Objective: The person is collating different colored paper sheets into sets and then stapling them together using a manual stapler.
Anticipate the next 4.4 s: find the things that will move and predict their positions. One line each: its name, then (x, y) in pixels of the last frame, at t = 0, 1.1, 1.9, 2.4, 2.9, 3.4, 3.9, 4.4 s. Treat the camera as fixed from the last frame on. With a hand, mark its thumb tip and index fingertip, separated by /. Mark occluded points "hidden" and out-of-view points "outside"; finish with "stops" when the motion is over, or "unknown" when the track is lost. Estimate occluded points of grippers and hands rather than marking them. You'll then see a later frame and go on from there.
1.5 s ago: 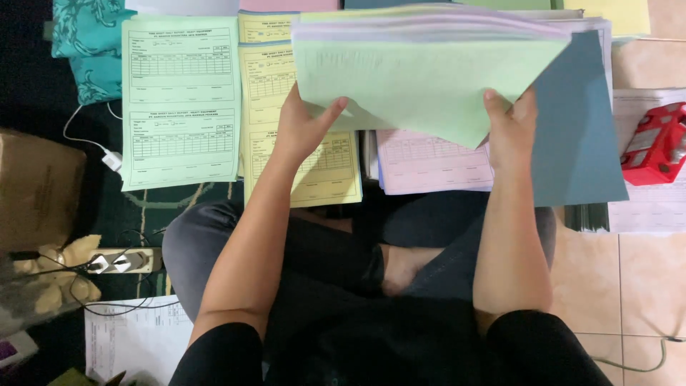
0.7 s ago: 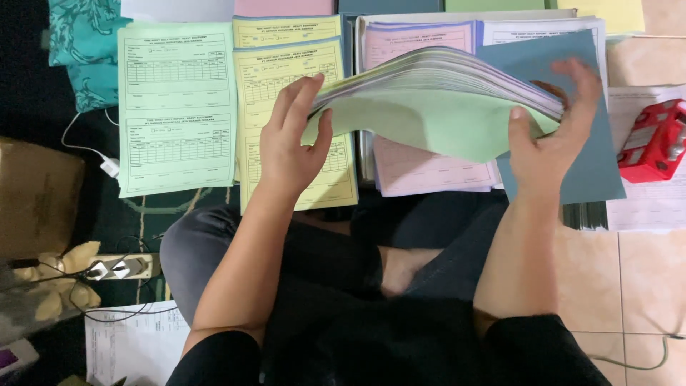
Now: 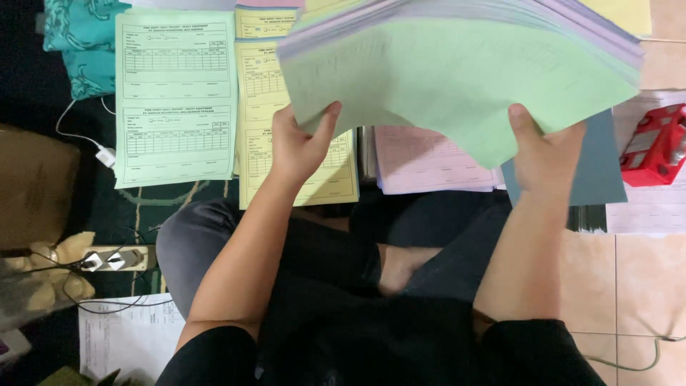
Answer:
stack of collated colored paper with green outer sheet: (450, 71) (431, 91) (424, 103) (448, 69) (431, 103) (430, 79) (425, 95) (441, 78)
left hand: (336, 113)/(331, 115) (341, 115)/(319, 82) (338, 110)/(311, 81) (335, 111)/(331, 88) (333, 110)/(328, 80) (337, 106)/(337, 91) (344, 112)/(322, 92) (342, 117)/(330, 102)
right hand: (514, 118)/(538, 90) (517, 116)/(532, 86) (495, 113)/(518, 87) (507, 116)/(523, 90) (503, 110)/(529, 88) (493, 112)/(505, 99) (493, 107)/(518, 84) (520, 117)/(535, 89)

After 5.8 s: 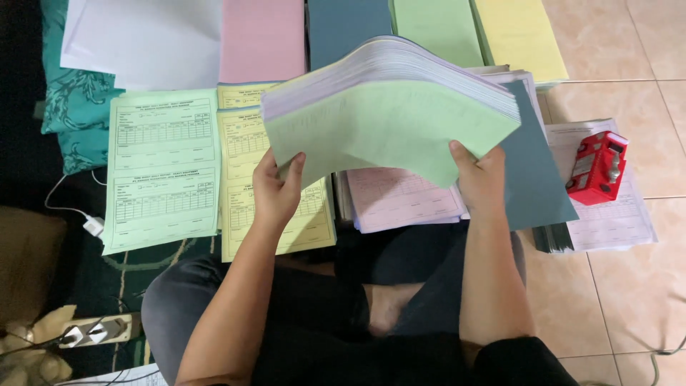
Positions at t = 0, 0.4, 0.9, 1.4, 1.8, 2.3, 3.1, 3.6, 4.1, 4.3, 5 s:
stack of collated colored paper with green outer sheet: (388, 116) (380, 125) (380, 142) (372, 116) (378, 137) (365, 133) (406, 58) (389, 93) (417, 93) (418, 111) (418, 120)
left hand: (302, 156)/(297, 136) (313, 155)/(298, 143) (302, 155)/(293, 138) (303, 148)/(303, 133) (301, 149)/(281, 133) (301, 147)/(294, 133) (337, 138)/(323, 112) (334, 125)/(321, 107) (377, 138)/(326, 103) (361, 139)/(332, 116) (362, 137)/(314, 98)
right hand: (455, 146)/(463, 128) (436, 140)/(449, 127) (454, 142)/(466, 122) (424, 139)/(431, 128) (449, 143)/(462, 117) (394, 122)/(407, 43) (442, 113)/(455, 94) (451, 162)/(455, 124) (424, 154)/(456, 112) (451, 146)/(473, 114) (437, 149)/(455, 123)

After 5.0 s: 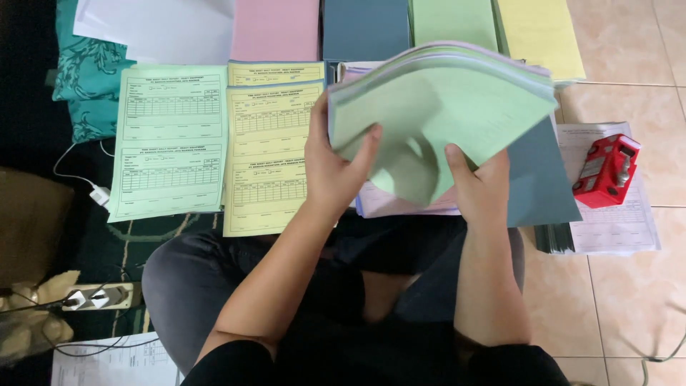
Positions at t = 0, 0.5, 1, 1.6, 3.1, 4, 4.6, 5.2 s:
stack of collated colored paper with green outer sheet: (434, 118) (478, 71) (428, 96) (425, 93) (424, 87) (421, 73) (425, 122) (443, 88)
left hand: (378, 130)/(333, 89) (378, 139)/(371, 99) (370, 141)/(362, 113) (368, 131)/(343, 112) (364, 124)/(338, 100) (367, 134)/(342, 106) (368, 128)/(335, 82) (374, 142)/(362, 114)
right hand: (451, 149)/(471, 124) (462, 150)/(475, 127) (433, 149)/(441, 143) (436, 141)/(453, 124) (450, 136)/(463, 119) (425, 139)/(443, 124) (460, 152)/(481, 116) (451, 155)/(480, 113)

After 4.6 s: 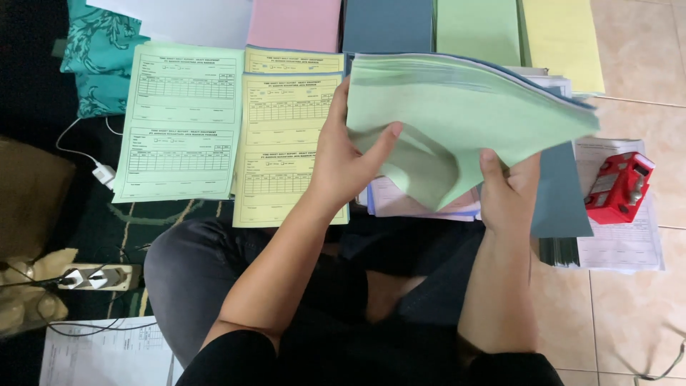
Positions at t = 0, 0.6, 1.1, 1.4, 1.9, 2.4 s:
stack of collated colored paper with green outer sheet: (456, 123) (481, 89) (450, 102) (487, 92) (453, 88) (464, 127)
left hand: (396, 126)/(365, 73) (402, 140)/(391, 110) (386, 138)/(386, 112) (395, 134)/(398, 99) (396, 134)/(378, 106) (394, 133)/(382, 98)
right hand: (488, 157)/(514, 120) (479, 159)/(515, 118) (443, 146)/(458, 130) (484, 155)/(501, 133) (447, 142)/(472, 124) (482, 167)/(495, 134)

